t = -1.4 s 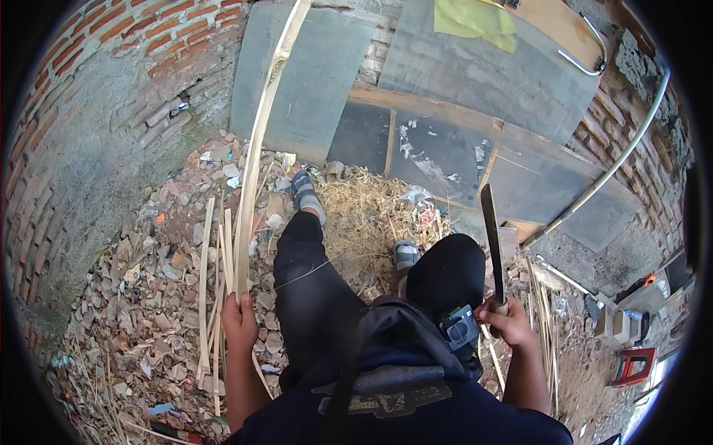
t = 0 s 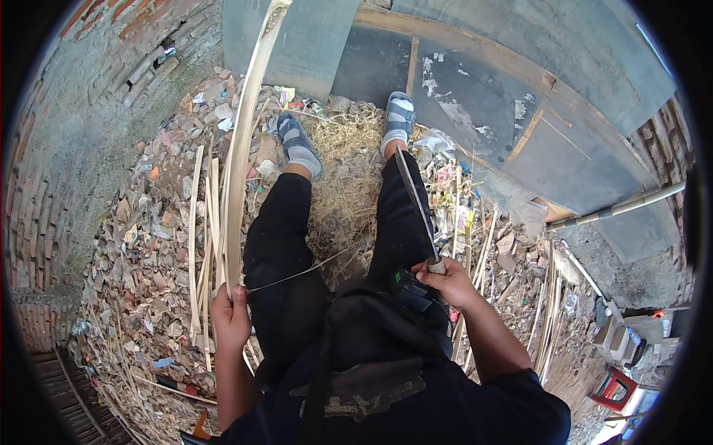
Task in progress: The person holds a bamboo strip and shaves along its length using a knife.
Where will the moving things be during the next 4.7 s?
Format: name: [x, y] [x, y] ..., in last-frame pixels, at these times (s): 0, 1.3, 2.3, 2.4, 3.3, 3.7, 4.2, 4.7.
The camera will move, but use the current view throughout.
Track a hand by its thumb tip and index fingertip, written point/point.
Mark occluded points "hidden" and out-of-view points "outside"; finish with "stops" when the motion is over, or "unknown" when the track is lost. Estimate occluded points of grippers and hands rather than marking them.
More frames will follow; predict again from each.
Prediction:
long bamboo strip: [239, 145] [283, 98] [381, 153] [386, 152] [432, 211] [438, 220] [448, 218] [454, 234]
large knife with wooden handle: [419, 211] [444, 218] [379, 170] [387, 164] [448, 200] [496, 206] [424, 230] [441, 229]
left hand: [238, 285]/[243, 295] [247, 289]/[252, 298] [276, 294]/[266, 301] [277, 294]/[267, 302] [279, 303]/[269, 306] [279, 303]/[272, 302] [300, 296]/[291, 292] [299, 299]/[290, 298]
right hand: [418, 276]/[418, 271] [427, 286]/[428, 282] [448, 203]/[453, 190] [451, 209]/[457, 195] [487, 254]/[494, 239] [511, 263]/[519, 252] [467, 279]/[475, 268] [481, 276]/[487, 267]

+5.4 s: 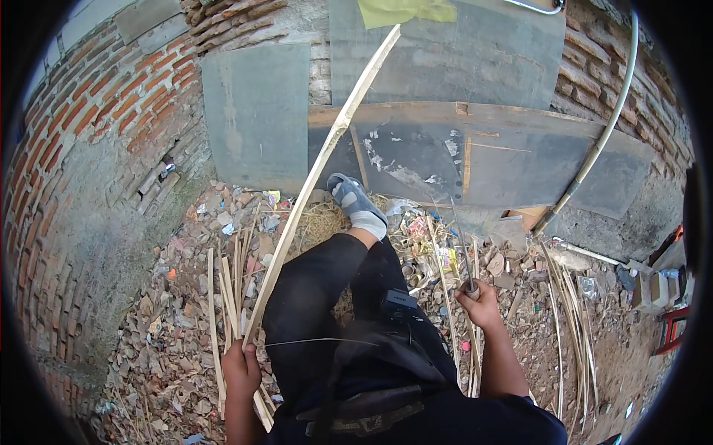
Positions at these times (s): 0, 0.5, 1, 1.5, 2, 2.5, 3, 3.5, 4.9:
long bamboo strip: [310, 184] [290, 205] [281, 214] [356, 211] [343, 281] [358, 280] [344, 269] [335, 274] [377, 172]
large knife with wooden handle: [462, 247] [433, 261] [433, 233] [399, 191] [376, 255] [408, 231] [407, 241] [433, 261] [489, 203]
left hand: [251, 344]/[249, 348] [257, 344]/[256, 348] [264, 342]/[268, 349] [307, 321]/[298, 326] [290, 298]/[279, 296] [281, 392]/[300, 375] [217, 440]/[232, 426] [138, 395]/[146, 372] [398, 296]/[401, 272]
right hand: [455, 294]/[460, 293] [433, 309]/[437, 307] [432, 288]/[435, 285] [391, 267]/[397, 260] [433, 275]/[430, 259] [449, 265]/[453, 255] [426, 284]/[433, 280] [430, 295]/[436, 290] [463, 265]/[469, 261]

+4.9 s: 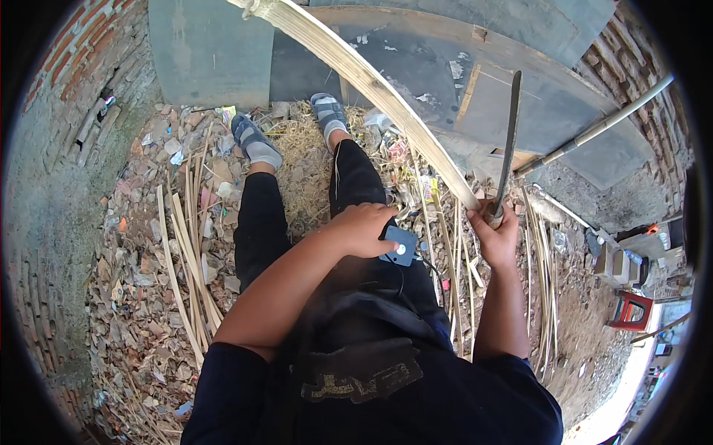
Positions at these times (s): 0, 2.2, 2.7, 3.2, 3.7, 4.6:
long bamboo strip: [373, 87] hidden [580, 114] [500, 44] [206, 70] [247, 138]
large knife with wooden handle: [509, 150] [646, 211] [614, 176] [541, 126] [420, 89] [224, 263]
left hand: [391, 241]/[394, 211] [401, 264]/[391, 221] [392, 260]/[372, 228] [346, 253]/[325, 230] [246, 314]/[243, 306] [242, 313]/[231, 310]
right hand: [470, 213]/[476, 209] [541, 197]/[544, 178] [501, 190]/[499, 193] [399, 192]/[407, 193] [380, 207]/[391, 204] [299, 237]/[290, 222]

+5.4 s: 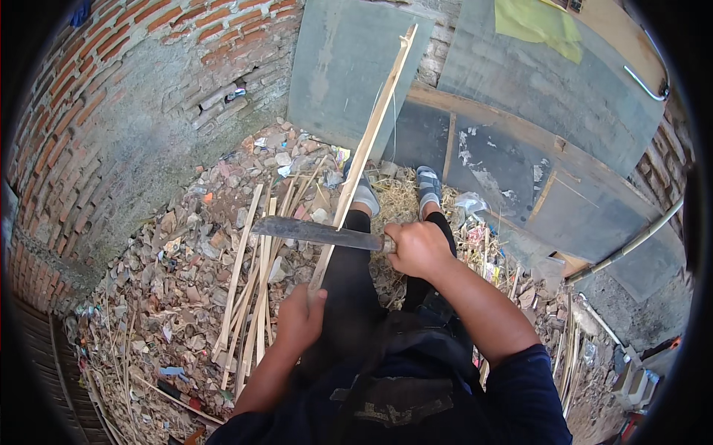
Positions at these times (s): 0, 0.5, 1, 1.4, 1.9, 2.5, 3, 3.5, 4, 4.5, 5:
long bamboo strip: [361, 158] [365, 175] [364, 187] [370, 197] [400, 213] [448, 228] [477, 246] [471, 251] [489, 253] [481, 263] [471, 274]
large knife with wooden handle: [324, 234] [312, 273] [340, 233] [348, 219] [380, 222] [498, 216] [463, 259] [506, 230] [499, 245] [496, 248] [531, 249]
left hand: [325, 294]/[316, 293] [316, 311]/[310, 311] [313, 322]/[305, 320] [313, 330]/[304, 333] [317, 334]/[308, 337] [333, 337]/[325, 335] [351, 330]/[341, 322] [343, 335]/[331, 325] [360, 331]/[348, 316] [353, 335]/[343, 323] [338, 341]/[324, 335]
right hand: [393, 254]/[394, 241] [381, 257]/[379, 246] [402, 231]/[400, 223] [409, 234]/[409, 223] [441, 237]/[443, 224] [514, 270]/[520, 264] [501, 298]/[506, 290] [518, 284]/[525, 278] [519, 295]/[525, 285] [521, 294]/[528, 286] [532, 299]/[539, 295]

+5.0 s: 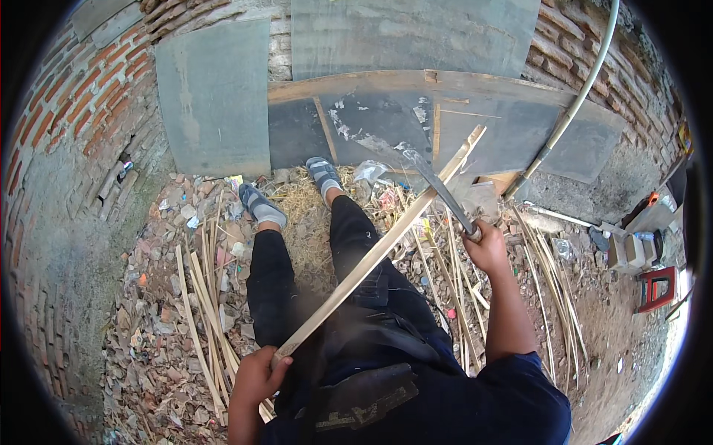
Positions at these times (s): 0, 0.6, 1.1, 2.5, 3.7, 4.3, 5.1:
long bamboo strip: [385, 244] [231, 209] [198, 211] [126, 162] [215, 167] [261, 179] [258, 213]
large knife with wooden handle: [441, 190] [354, 216] [376, 227] [342, 255] [392, 230] [469, 136] [248, 229]
left hand: [291, 362]/[277, 361] [231, 351]/[231, 364] [226, 353]/[230, 366] [169, 342]/[179, 357] [218, 311]/[225, 321] [235, 315]/[236, 322] [245, 352]/[239, 366]
right hand: [466, 237]/[472, 230] [380, 269]/[375, 257] [408, 292]/[395, 275] [395, 305]/[395, 288] [417, 285]/[417, 268] [469, 218]/[456, 224] [305, 221]/[296, 211]

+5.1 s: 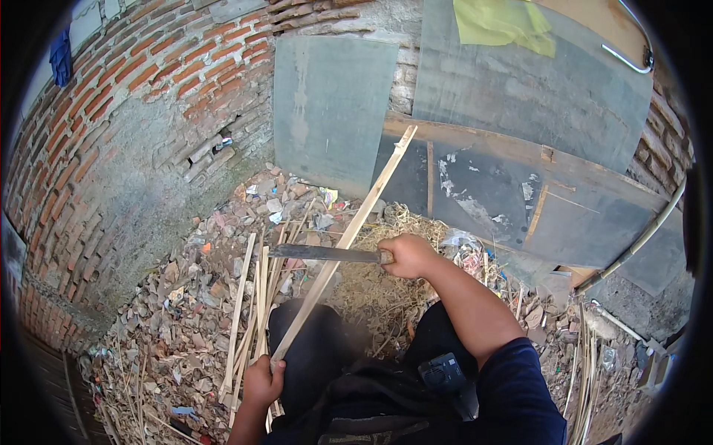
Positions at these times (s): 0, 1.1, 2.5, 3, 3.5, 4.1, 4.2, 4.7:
long bamboo strip: [346, 240] [343, 255] [341, 266] [349, 269] [343, 254] [337, 265] [335, 271] [333, 272]
large knife with wooden handle: [332, 254] [339, 249] [359, 226] [340, 268] [335, 278] [335, 282] [354, 230] [334, 277]
left hand: [282, 361]/[269, 369] [278, 372]/[270, 379] [272, 380]/[264, 386] [272, 372]/[262, 371] [275, 372]/[265, 372] [270, 378]/[260, 382] [265, 381]/[256, 385] [262, 384]/[254, 388]
right hand: [389, 265]/[384, 253] [399, 267]/[395, 259] [413, 252]/[407, 240] [401, 268]/[395, 256] [399, 267]/[393, 259] [400, 265]/[394, 257] [408, 256]/[402, 246] [399, 267]/[392, 258]

